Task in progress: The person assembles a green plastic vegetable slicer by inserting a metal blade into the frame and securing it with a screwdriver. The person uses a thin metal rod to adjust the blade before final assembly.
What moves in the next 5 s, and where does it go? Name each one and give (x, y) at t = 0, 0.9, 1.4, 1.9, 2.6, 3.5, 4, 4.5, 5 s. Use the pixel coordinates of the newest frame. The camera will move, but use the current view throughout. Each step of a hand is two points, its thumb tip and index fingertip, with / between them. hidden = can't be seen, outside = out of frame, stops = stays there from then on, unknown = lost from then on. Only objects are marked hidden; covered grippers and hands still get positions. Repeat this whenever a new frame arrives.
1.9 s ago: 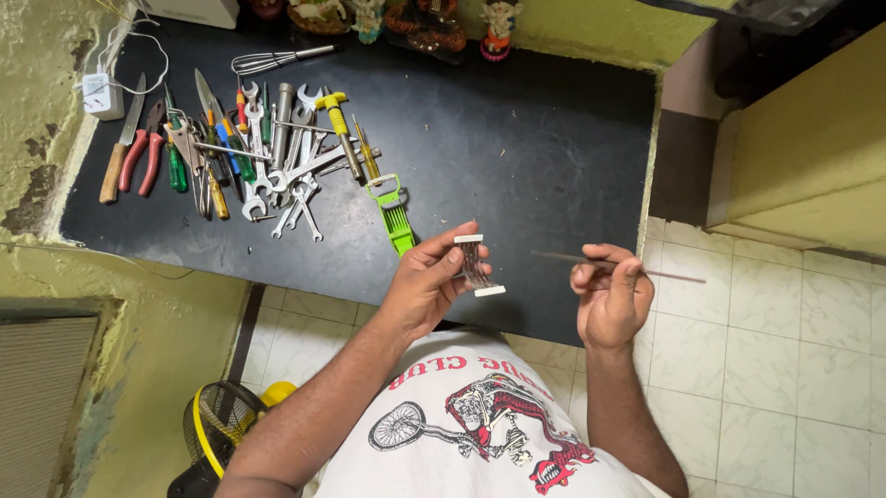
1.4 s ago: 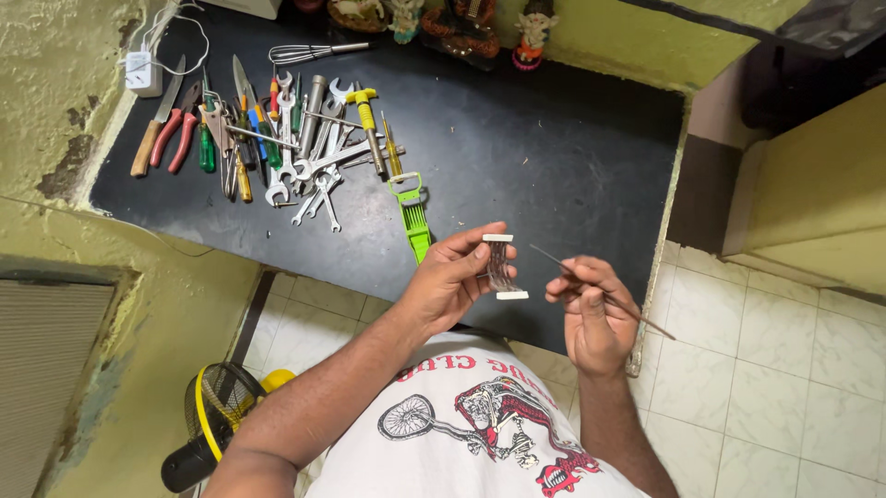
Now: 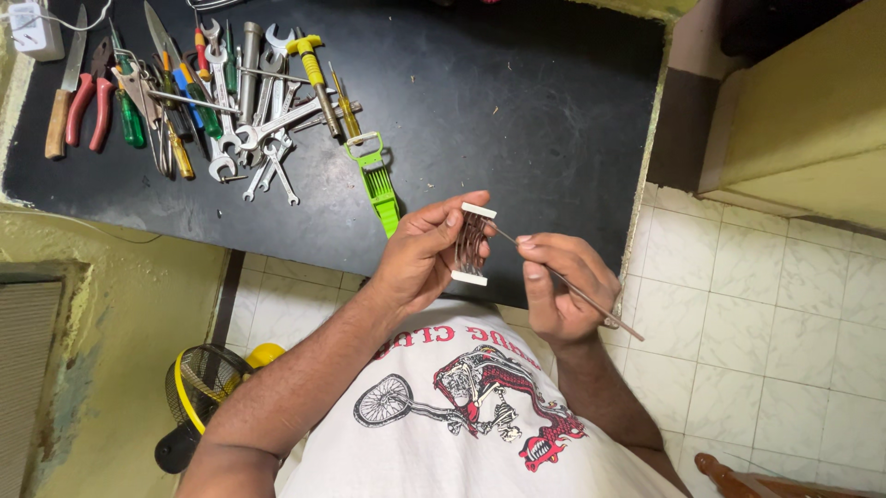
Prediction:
thin metal rod file: (568, 282) (557, 283) (547, 307) (560, 310) (548, 305) (548, 310) (551, 305) (558, 301) (573, 273)
left hand: (455, 212)/(484, 196) (453, 213)/(479, 199) (457, 217)/(482, 204) (455, 214)/(482, 203) (457, 215)/(484, 205) (456, 220)/(481, 208) (453, 221)/(479, 210) (451, 217)/(476, 205) (454, 229)/(471, 212)
right hand: (534, 255)/(530, 247) (522, 255)/(517, 248) (513, 275)/(513, 270) (526, 279)/(520, 273) (517, 273)/(512, 266) (514, 284)/(516, 271) (517, 274)/(513, 269) (533, 287)/(525, 273) (549, 261)/(535, 251)

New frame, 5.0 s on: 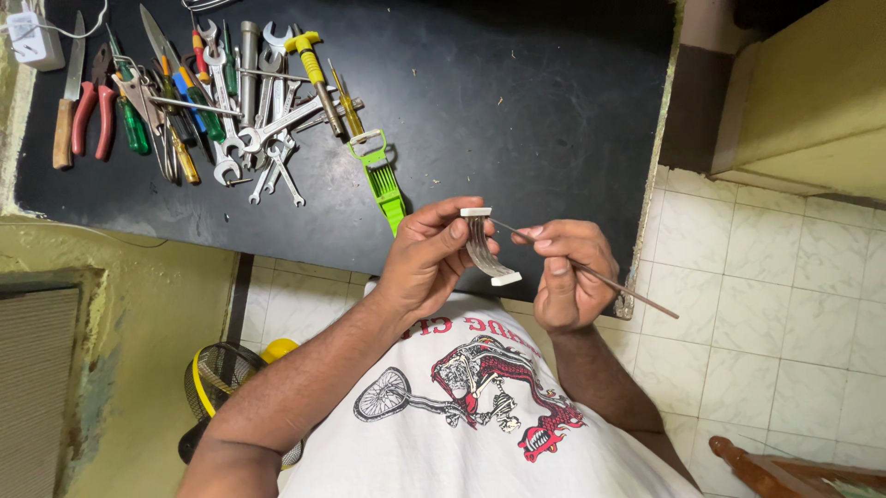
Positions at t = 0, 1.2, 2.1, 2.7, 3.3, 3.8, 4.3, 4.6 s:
curved metal blade set with white plastic ends: (482, 250) (483, 255) (483, 257) (470, 258) (467, 231) (492, 248) (411, 208) (405, 214)
thin metal rod file: (584, 268) (582, 258) (589, 254) (553, 183) (532, 177) stops
left hand: (459, 223)/(476, 204) (462, 226)/(479, 207) (461, 225)/(480, 206) (447, 242)/(462, 218) (438, 240)/(393, 181) (384, 211)/(378, 196) (377, 175)/(377, 157) (376, 216)/(386, 181)
right hand: (558, 254)/(543, 244) (558, 250)/(538, 242) (560, 251)/(543, 250) (534, 183)/(532, 194) (472, 249)/(474, 225) (495, 261)/(501, 243) (417, 217)/(421, 189) (407, 232)/(416, 207)

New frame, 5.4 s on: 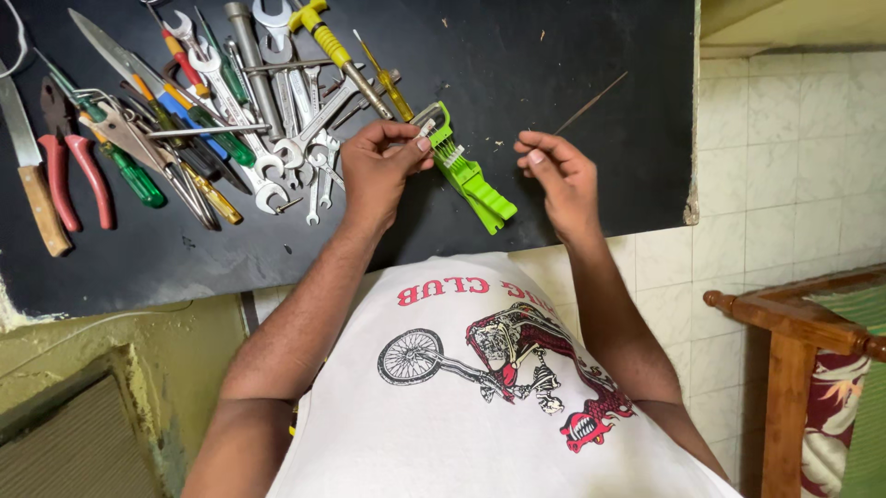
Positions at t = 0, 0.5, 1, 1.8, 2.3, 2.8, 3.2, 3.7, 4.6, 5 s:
curved metal blade set with white plastic ends: (443, 145) (456, 156) (462, 169) (459, 182) stops
left hand: (422, 141)/(418, 132) (442, 151)/(439, 146) (448, 158)/(446, 158) (448, 165)/(444, 160) (451, 166)/(449, 159) (451, 165)/(448, 164) (448, 167)/(453, 168) (446, 172)/(450, 172) stops
right hand: (533, 154)/(524, 136) (495, 186)/(489, 167) (481, 169)/(473, 165) (472, 189)/(469, 194) stops

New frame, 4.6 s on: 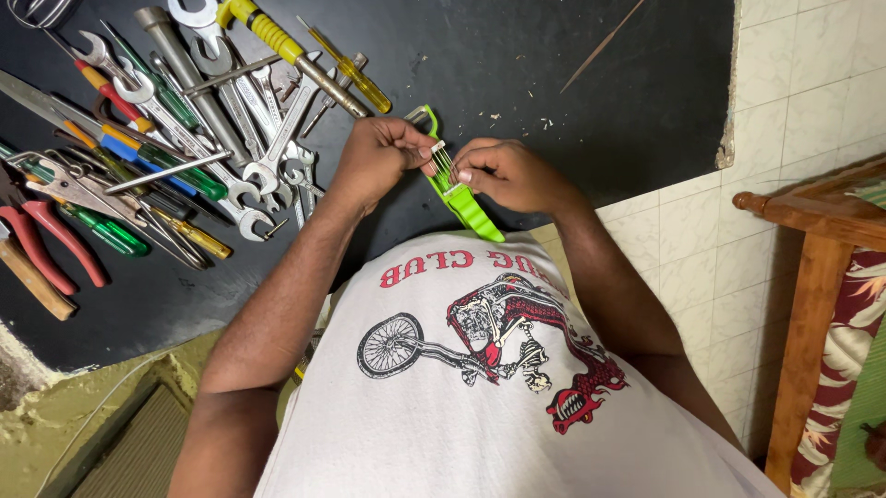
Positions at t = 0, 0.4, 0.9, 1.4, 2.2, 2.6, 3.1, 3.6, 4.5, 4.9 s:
curved metal blade set with white plastic ends: (444, 166) (447, 167) (446, 175) (478, 129) (446, 166) (444, 170) (449, 162) (459, 165) (480, 109) (446, 136)
left hand: (427, 147)/(432, 147) (428, 151)/(433, 147) (413, 144)/(414, 134) (416, 136)/(406, 114) (401, 127)/(405, 127) (403, 128)/(406, 128) (405, 137)/(406, 131) (402, 136)/(403, 133) (447, 170)/(433, 136) (406, 139)/(415, 126)
right hand: (462, 178)/(459, 179) (461, 179)/(460, 179) (464, 181)/(462, 182) (485, 142)/(475, 142) (458, 162)/(453, 165) (454, 175)/(452, 175) (462, 156)/(452, 160) (482, 169)/(467, 170) (493, 131)/(484, 135) (513, 168)/(528, 92)

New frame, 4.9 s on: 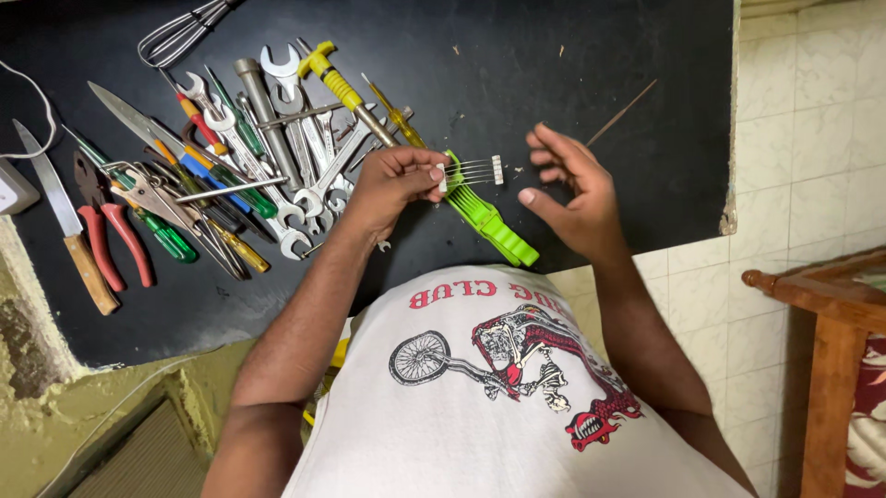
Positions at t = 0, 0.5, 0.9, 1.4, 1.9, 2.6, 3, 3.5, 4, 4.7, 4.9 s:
curved metal blade set with white plastic ends: (471, 173) (474, 186) (473, 200) (473, 207) (472, 207) (479, 214) (523, 224) (502, 217) (487, 212) stops
green plastic vegetable slicer frame: (479, 213) (479, 213) (471, 210) (471, 212) (474, 211) (497, 173) (572, 200) (518, 222) (497, 214) stops
left hand: (437, 172)/(445, 164) (446, 169)/(454, 162) (434, 175)/(429, 157) (436, 187)/(438, 174) (442, 197)/(433, 195) (441, 203)/(444, 191) (482, 249)/(495, 250) (458, 203)/(457, 203) (442, 199)/(443, 195) (443, 194)/(439, 200) (443, 195)/(439, 202)
right hand: (525, 196)/(538, 135) (487, 205)/(487, 175) (473, 209)/(479, 187) (472, 217)/(479, 195) (472, 220)/(479, 199) (486, 231)/(488, 216) (523, 237)/(535, 244) (501, 234)/(498, 205) (498, 223)/(490, 201) (491, 228)/(490, 212) (490, 229)/(490, 215)

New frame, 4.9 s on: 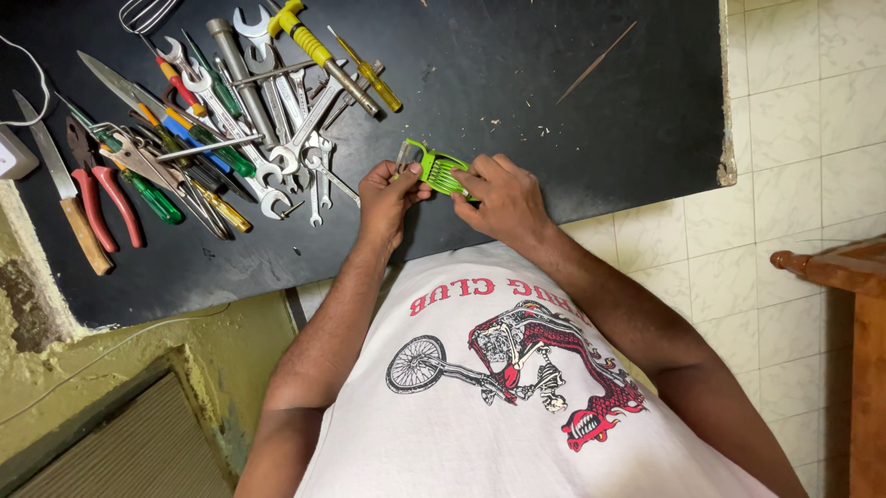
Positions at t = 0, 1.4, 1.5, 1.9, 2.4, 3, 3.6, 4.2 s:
curved metal blade set with white plastic ends: (447, 177) (451, 190) (450, 191) (445, 194) (442, 184) (445, 185) (427, 178) (451, 173)
green plastic vegetable slicer frame: (455, 178) (472, 177) (471, 178) (466, 175) (455, 152) (453, 155) (428, 149) (446, 144)
left hand: (416, 165)/(413, 173) (427, 207)/(434, 188) (429, 207)/(433, 192) (436, 209)/(437, 200) (438, 207)/(437, 193) (438, 220)/(438, 200) (431, 214)/(428, 199) (460, 209)/(453, 194)
right hand: (457, 193)/(455, 177) (471, 201)/(460, 187) (470, 201)/(458, 187) (467, 197)/(453, 182) (463, 183)/(436, 174) (502, 154)/(487, 138) (563, 132)/(556, 124) (565, 118)/(566, 112)

